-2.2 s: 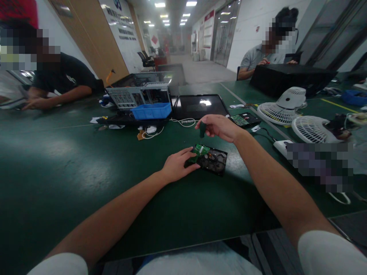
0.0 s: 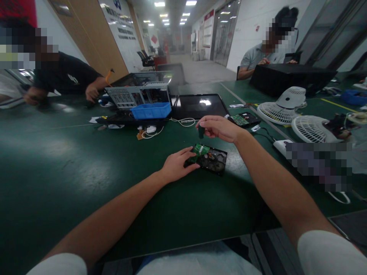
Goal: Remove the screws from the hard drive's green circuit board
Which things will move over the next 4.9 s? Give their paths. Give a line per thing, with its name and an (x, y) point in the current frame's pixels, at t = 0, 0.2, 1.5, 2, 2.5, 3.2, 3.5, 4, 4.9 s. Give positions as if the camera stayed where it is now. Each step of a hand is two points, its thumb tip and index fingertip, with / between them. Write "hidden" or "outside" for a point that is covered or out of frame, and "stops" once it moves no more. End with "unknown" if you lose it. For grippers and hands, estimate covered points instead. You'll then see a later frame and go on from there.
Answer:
green-handled screwdriver: (201, 134) (201, 135) (203, 134) (202, 134) (207, 122) (227, 99) (231, 98) (250, 81) (239, 125)
left hand: (198, 166)/(196, 155) (198, 166)/(195, 155) (198, 166)/(195, 155) (198, 166)/(195, 155) (195, 157)/(191, 148) (184, 140)/(184, 141) (186, 140)/(186, 141) (187, 140)/(187, 142) (209, 148)/(207, 148)
right hand: (200, 125)/(198, 127) (200, 126)/(200, 127) (202, 122)/(198, 127) (200, 119)/(202, 126) (207, 111)/(212, 113) (226, 91)/(236, 96) (235, 83)/(241, 90) (263, 61)/(265, 68) (243, 115)/(248, 119)

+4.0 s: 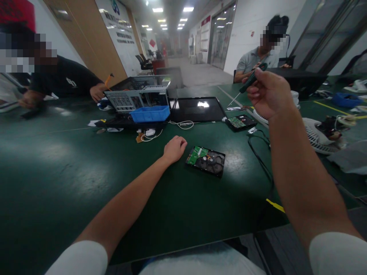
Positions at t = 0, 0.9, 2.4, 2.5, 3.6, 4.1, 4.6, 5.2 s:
green-handled screwdriver: (245, 86) (236, 128) (227, 125) (225, 124) (225, 129) (223, 129) (220, 132) (219, 133)
hard drive with green circuit board: (206, 161) (208, 162) (208, 161) (208, 162) (208, 160) (210, 155) stops
left hand: (186, 143)/(186, 144) (207, 150)/(206, 150) (206, 175)/(210, 152) (208, 172)/(211, 153) (202, 170)/(199, 139) (207, 168)/(201, 140) (204, 168)/(201, 144) (203, 168)/(202, 149)
right hand: (256, 68)/(258, 75) (239, 118)/(245, 122) (230, 117)/(231, 118) (228, 115)/(229, 117) (229, 122)/(232, 113) (224, 132)/(228, 117) (219, 136)/(225, 120) (219, 137)/(223, 123)

